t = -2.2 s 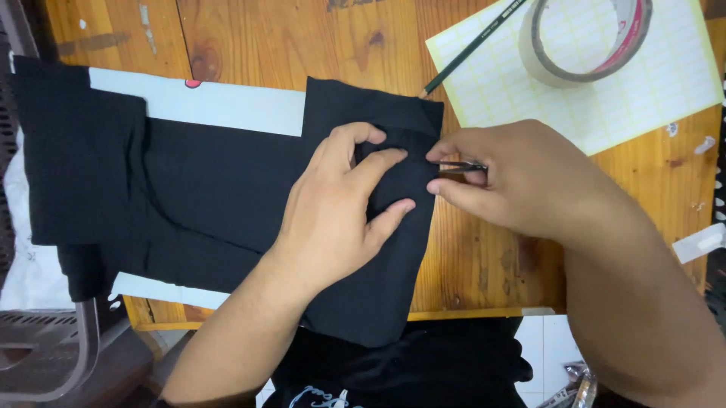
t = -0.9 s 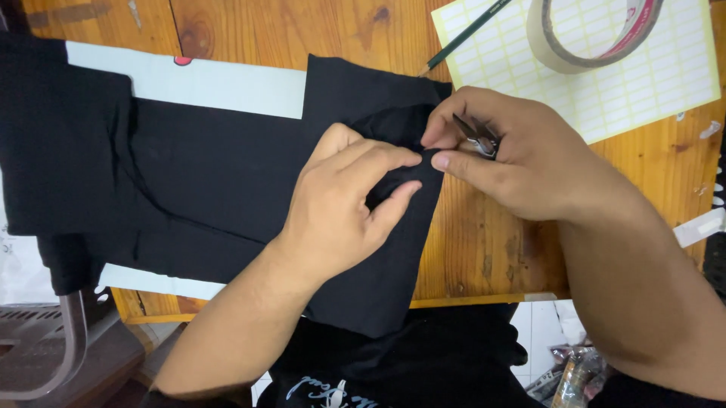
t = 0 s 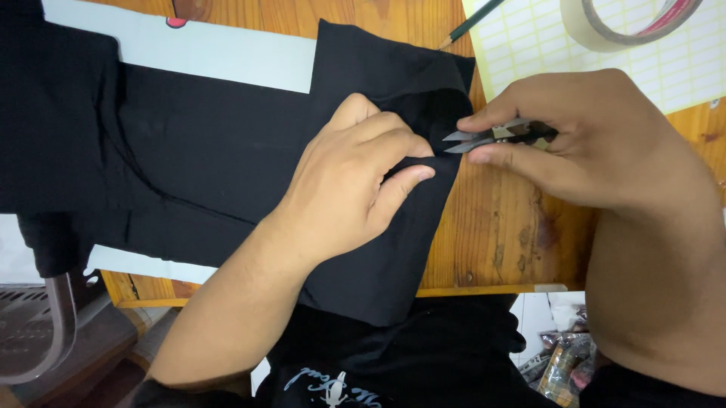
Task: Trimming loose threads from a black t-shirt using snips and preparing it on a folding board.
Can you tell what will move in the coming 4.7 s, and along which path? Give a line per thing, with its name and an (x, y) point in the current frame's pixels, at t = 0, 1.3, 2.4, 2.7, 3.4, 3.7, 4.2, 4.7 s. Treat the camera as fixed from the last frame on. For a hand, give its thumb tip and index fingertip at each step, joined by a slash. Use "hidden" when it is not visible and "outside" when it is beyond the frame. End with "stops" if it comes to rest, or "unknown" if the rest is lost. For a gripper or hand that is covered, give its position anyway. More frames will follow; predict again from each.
metal thread snips: (501, 135) (484, 149) (477, 153) (475, 154) (482, 149) (501, 128) (472, 156) (528, 159)
right hand: (479, 159)/(467, 133) (461, 174)/(449, 146) (458, 173)/(447, 154) (457, 172)/(446, 153) (459, 167)/(451, 147) (470, 151)/(469, 118) (450, 165)/(441, 171) (479, 180)/(454, 169)

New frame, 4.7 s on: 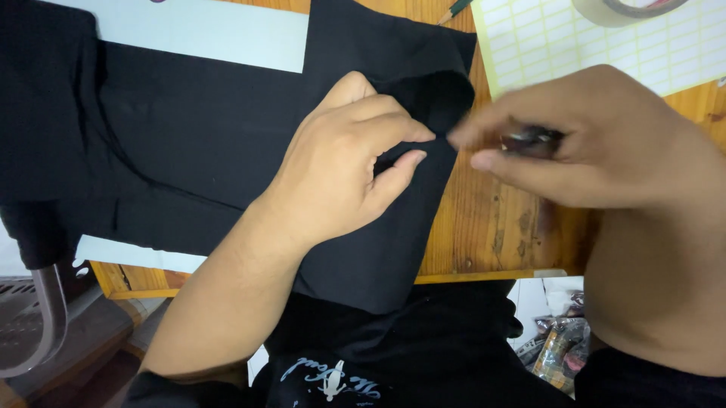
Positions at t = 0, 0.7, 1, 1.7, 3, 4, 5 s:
metal thread snips: (531, 139) (478, 137) (514, 107) (498, 126) (495, 125) stops
right hand: (479, 162)/(454, 152) (441, 155)/(436, 146) (467, 131)/(464, 99) (469, 154)/(469, 118) (469, 149)/(463, 111) (467, 152)/(458, 129) (467, 152)/(456, 130)

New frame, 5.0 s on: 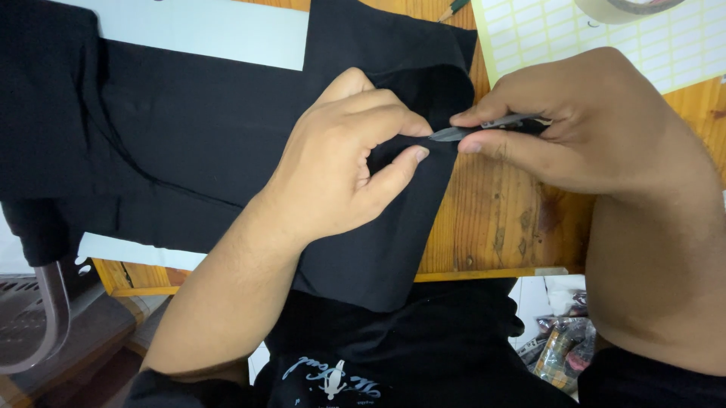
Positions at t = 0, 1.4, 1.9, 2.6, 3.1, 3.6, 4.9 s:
metal thread snips: (491, 126) (543, 63) (481, 113) (450, 141) (450, 167) (453, 168) (402, 231)
black t-shirt: (213, 137) (212, 136) (196, 133) (186, 128) (192, 135) (197, 129) (192, 123)
left hand: (427, 148)/(428, 139) (351, 136)/(311, 85) (330, 155)/(295, 94) (282, 127)/(292, 122) (326, 111)/(334, 106) (382, 230)/(376, 152) (322, 214)/(342, 102)
right hand: (467, 150)/(456, 128) (477, 71)/(479, 60) (444, 132)/(486, 145) (427, 146)/(410, 130) (459, 175)/(413, 138) (461, 176)/(415, 138) (394, 193)/(371, 190)

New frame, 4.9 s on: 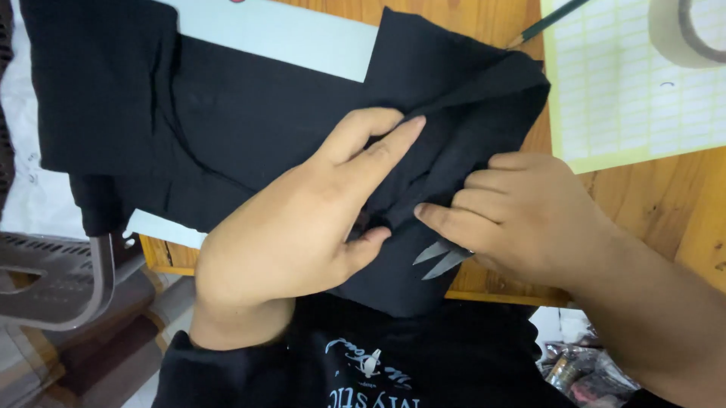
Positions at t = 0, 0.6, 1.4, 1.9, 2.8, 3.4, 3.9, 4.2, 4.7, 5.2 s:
metal thread snips: (451, 254) (456, 262) (480, 255) (499, 219) (469, 215) (480, 215) (479, 205) (480, 210) (473, 224) (464, 221)
black t-shirt: (276, 133) (260, 144) (256, 159) (262, 162) (259, 169) (252, 179) (252, 181) (245, 183) (243, 186) (249, 177)
left hand: (379, 229)/(417, 126) (371, 201)/(327, 115) (390, 254)/(360, 167) (401, 238)/(409, 224) (404, 241)/(400, 218) (417, 244)/(416, 226) (398, 235)/(410, 235) (385, 232)/(392, 223) (406, 256)/(415, 245) (392, 239)/(399, 234)
right hand: (449, 216)/(425, 209) (460, 231)/(435, 225) (474, 247)/(438, 236) (449, 232)/(481, 241) (429, 246)/(424, 213) (438, 220)/(437, 217) (441, 223)/(434, 186) (466, 231)/(453, 175) (438, 247)/(430, 218) (430, 239)/(429, 228)

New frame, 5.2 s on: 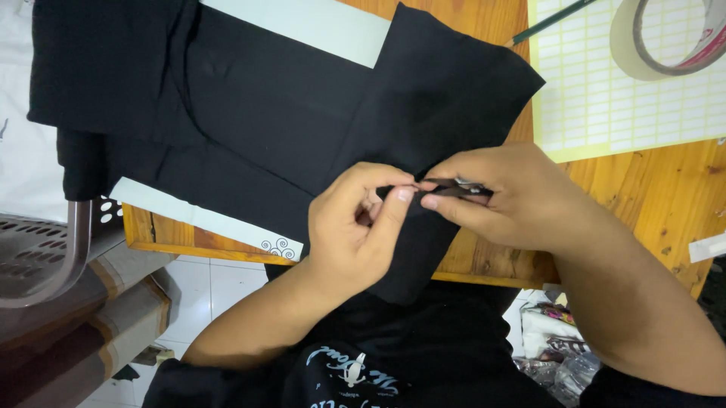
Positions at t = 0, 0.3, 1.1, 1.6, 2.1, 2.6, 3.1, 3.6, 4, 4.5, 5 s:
metal thread snips: (459, 188) (465, 177) (456, 161) (452, 179) (468, 174) (463, 171) (461, 167) (485, 170) (467, 181) (457, 182) (454, 181)
black t-shirt: (281, 110) (278, 111) (246, 131) (251, 138) (264, 121) (270, 121) (274, 121) (266, 122) stops
left hand: (403, 188)/(409, 184) (397, 181)/(403, 175) (382, 204)/(396, 199) (384, 196)/(387, 183) (396, 193)/(399, 166) (407, 194)/(414, 166) (410, 199)/(423, 191) (400, 198)/(413, 179) (402, 195)/(408, 175) stops
right hand: (429, 204)/(426, 196) (422, 194)/(415, 179) (437, 174)/(419, 148) (409, 201)/(402, 182) (421, 190)/(408, 171) (415, 189)/(403, 180) (427, 175)/(420, 176) (471, 184)/(438, 146) (453, 192)/(438, 182) (443, 192)/(432, 183) (439, 192)/(429, 184)

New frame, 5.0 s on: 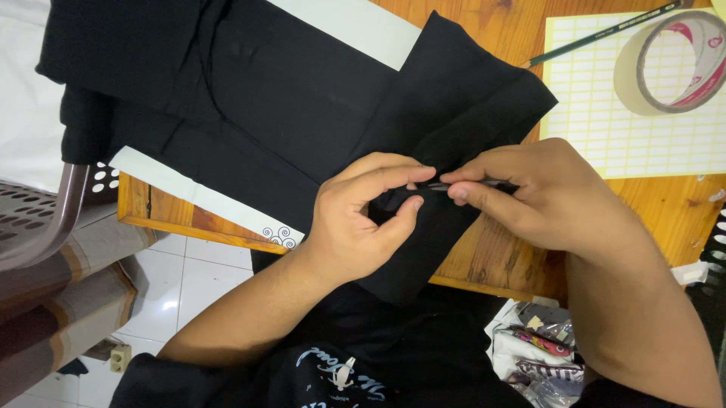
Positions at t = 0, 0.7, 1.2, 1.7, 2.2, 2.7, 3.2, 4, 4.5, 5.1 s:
metal thread snips: (470, 185) (488, 190) (484, 187) (493, 177) (488, 184) (480, 201) (495, 184) (495, 178) (463, 186) (458, 184)
left hand: (420, 194)/(431, 170) (415, 200)/(435, 173) (416, 195)/(432, 165) (428, 195)/(422, 161) (402, 166)/(404, 136) (410, 176)/(406, 134) (413, 184)/(413, 148) (415, 180)/(391, 132) stops
right hand: (456, 193)/(443, 187) (472, 203)/(456, 196) (461, 211)/(454, 180) (453, 186)/(452, 183) (455, 192)/(453, 194) (455, 216)/(460, 216) (459, 189)/(454, 188) (480, 189)/(463, 179) (457, 198)/(449, 186) (446, 194)/(439, 186)

